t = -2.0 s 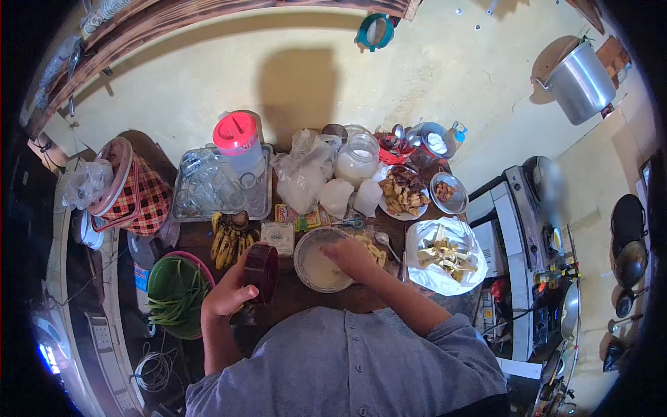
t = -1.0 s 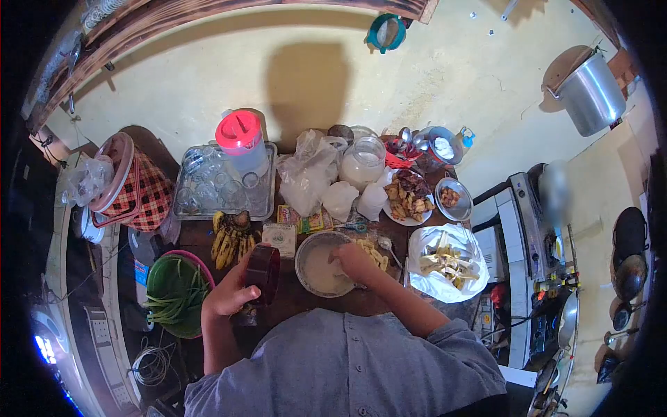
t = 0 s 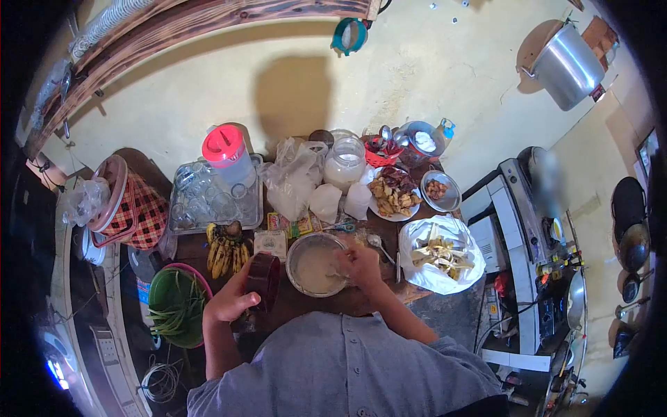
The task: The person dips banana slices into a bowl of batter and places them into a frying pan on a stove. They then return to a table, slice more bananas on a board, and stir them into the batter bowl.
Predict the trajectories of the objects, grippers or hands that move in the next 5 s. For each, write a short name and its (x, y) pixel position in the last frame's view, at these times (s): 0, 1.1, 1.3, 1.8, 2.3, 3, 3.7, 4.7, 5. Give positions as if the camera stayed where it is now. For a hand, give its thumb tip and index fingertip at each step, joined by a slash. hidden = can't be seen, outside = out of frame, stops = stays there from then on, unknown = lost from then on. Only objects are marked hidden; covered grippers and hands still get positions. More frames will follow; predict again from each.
dark red jar lid: (265, 281) (254, 271) (247, 273) (238, 270) (245, 274) (254, 284) (252, 282) (243, 271) (249, 277)
shiny metal tablespoon: (379, 246) (370, 147) (351, 150) (345, 155) (359, 149) (332, 249) (343, 240) (353, 153) (363, 152)
left hand: (255, 299)/(264, 254) (246, 282)/(255, 249) (239, 285)/(248, 255) (232, 278)/(236, 251) (236, 284)/(248, 256) (245, 301)/(254, 260) (244, 297)/(252, 259) (237, 280)/(242, 252) (242, 289)/(248, 258)
right hand: (339, 258)/(339, 248) (387, 154)/(388, 153) (362, 142)/(363, 143) (353, 151)/(357, 150) (376, 144)/(378, 143) (350, 242)/(353, 240) (354, 240)/(353, 234) (362, 147)/(361, 146) (384, 147)/(381, 148)

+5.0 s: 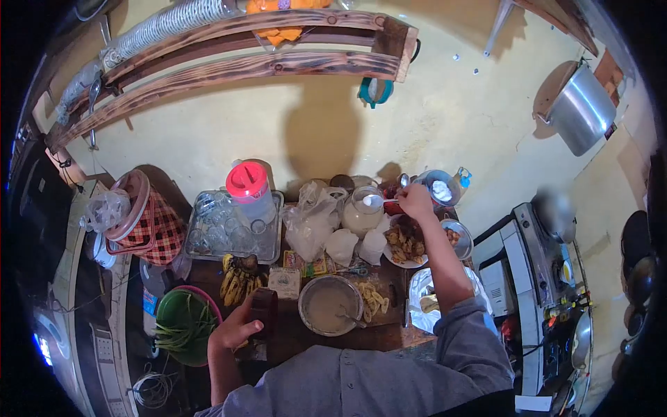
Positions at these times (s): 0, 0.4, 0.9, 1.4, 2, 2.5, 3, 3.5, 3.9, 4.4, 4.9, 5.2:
dark red jar lid: (265, 314) (278, 307) (383, 196) (377, 199) (377, 198) (378, 200) (376, 201) (372, 202) (372, 202) (367, 198) stops
metal stirring utensil: (351, 318) (351, 318) (351, 318) (351, 318) (351, 318) (351, 318) (351, 318) (351, 318) (351, 318) (351, 318) (334, 307) (347, 321)
shiny metal tablespoon: (381, 201) (347, 293) (394, 298) (399, 308) (406, 297) (400, 284) stops
left hand: (258, 325)/(264, 295) (279, 321)/(276, 285) (382, 216)/(377, 175) (367, 218)/(379, 185) (373, 210)/(381, 184) (374, 215)/(385, 194) (392, 206)/(392, 201) (381, 203)/(383, 193) (378, 208)/(384, 194) (334, 272)/(331, 256) (300, 297)/(300, 290) (306, 305)/(306, 297)
right hand: (401, 198)/(399, 199) (366, 294)/(362, 290) (412, 310)/(412, 305) (418, 318)/(418, 314) (424, 312)/(423, 305) (398, 314)/(406, 300) (395, 319)/(404, 307) (391, 325)/(399, 314) (393, 329)/(399, 319) (364, 321)/(371, 320) (341, 312)/(347, 318) (360, 318)/(366, 320)

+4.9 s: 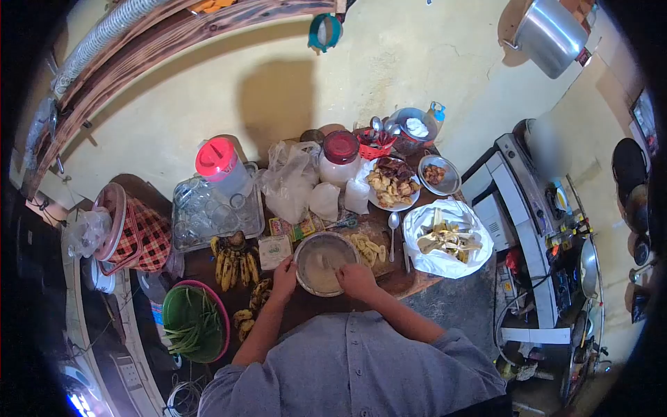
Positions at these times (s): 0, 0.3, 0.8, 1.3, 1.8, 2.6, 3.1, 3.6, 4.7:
metal stirring utensil: (330, 266) (346, 277) (345, 277) (347, 276) (342, 266) (345, 261) (329, 271) (344, 266) hidden
right hand: (337, 269)/(345, 273) (358, 270)/(364, 271) (347, 263)/(359, 268) (353, 270)/(355, 270) (351, 266)/(352, 266) (351, 270)/(353, 268) (339, 269)/(338, 266) (350, 269)/(353, 269) (339, 270)/(341, 265)

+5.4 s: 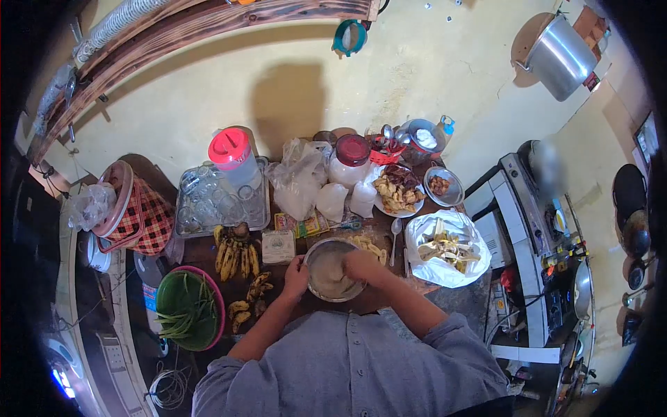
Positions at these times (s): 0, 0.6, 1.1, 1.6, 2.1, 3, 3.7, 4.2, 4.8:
metal stirring utensil: (339, 274) (340, 261) (336, 260) (336, 256) (335, 272) (342, 253) (345, 277) (347, 257) (337, 269)
right hand: (345, 270)/(346, 267) (350, 262)/(352, 259) (350, 265)/(351, 263) (349, 263)/(351, 262) (347, 272)/(345, 269) (353, 259)/(352, 256) (360, 271)/(359, 269) (359, 255)/(361, 254) (350, 270)/(350, 267)

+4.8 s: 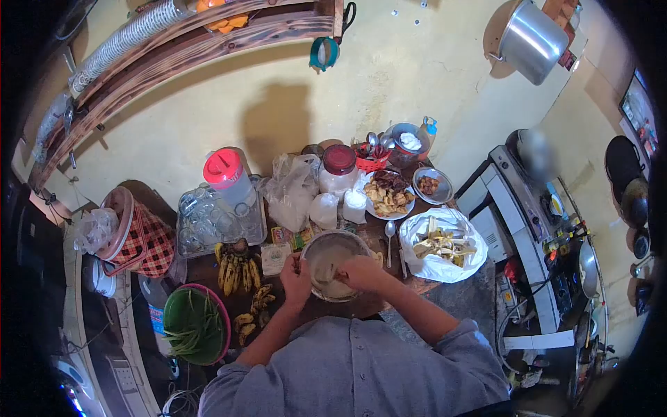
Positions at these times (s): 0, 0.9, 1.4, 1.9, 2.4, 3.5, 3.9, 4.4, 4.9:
metal stirring utensil: (333, 273) (346, 273) (338, 269) (343, 258) (342, 253) (344, 272) (344, 266) (350, 264) (330, 281)
right hand: (346, 273)/(346, 270) (358, 271)/(360, 270) (348, 273)/(350, 271) (355, 260)/(360, 257) (357, 256)/(356, 253) (351, 270)/(351, 268) (356, 263)/(365, 264) (361, 269)/(363, 268) (342, 278)/(340, 277)

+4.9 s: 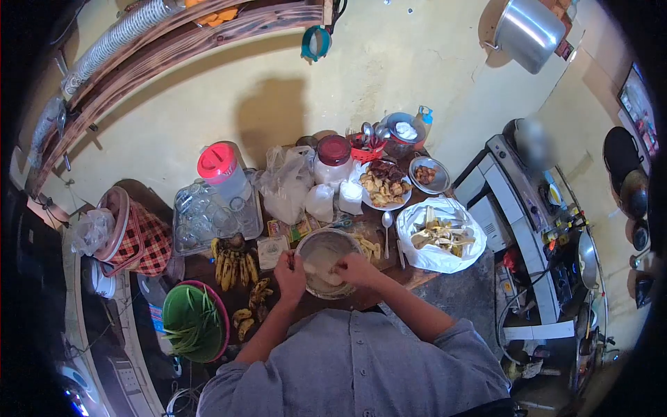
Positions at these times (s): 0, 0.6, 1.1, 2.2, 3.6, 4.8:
metal bowl of batter: (329, 264) (314, 270) (306, 267) (326, 266) (326, 267) (321, 264)
metal stirring utensil: (327, 273) (320, 267) (320, 255) (329, 266) (335, 262) (326, 267)
left hand: (297, 255)/(298, 256) (283, 263)/(283, 263) (274, 258)/(274, 257) (296, 265)/(296, 269) (297, 265)/(296, 271) (292, 266)/(291, 272)
right hand: (339, 270)/(337, 269) (330, 277)/(331, 278) (335, 262)/(334, 256) (338, 273)/(340, 274) (342, 265)/(343, 263) (336, 272)/(339, 271)

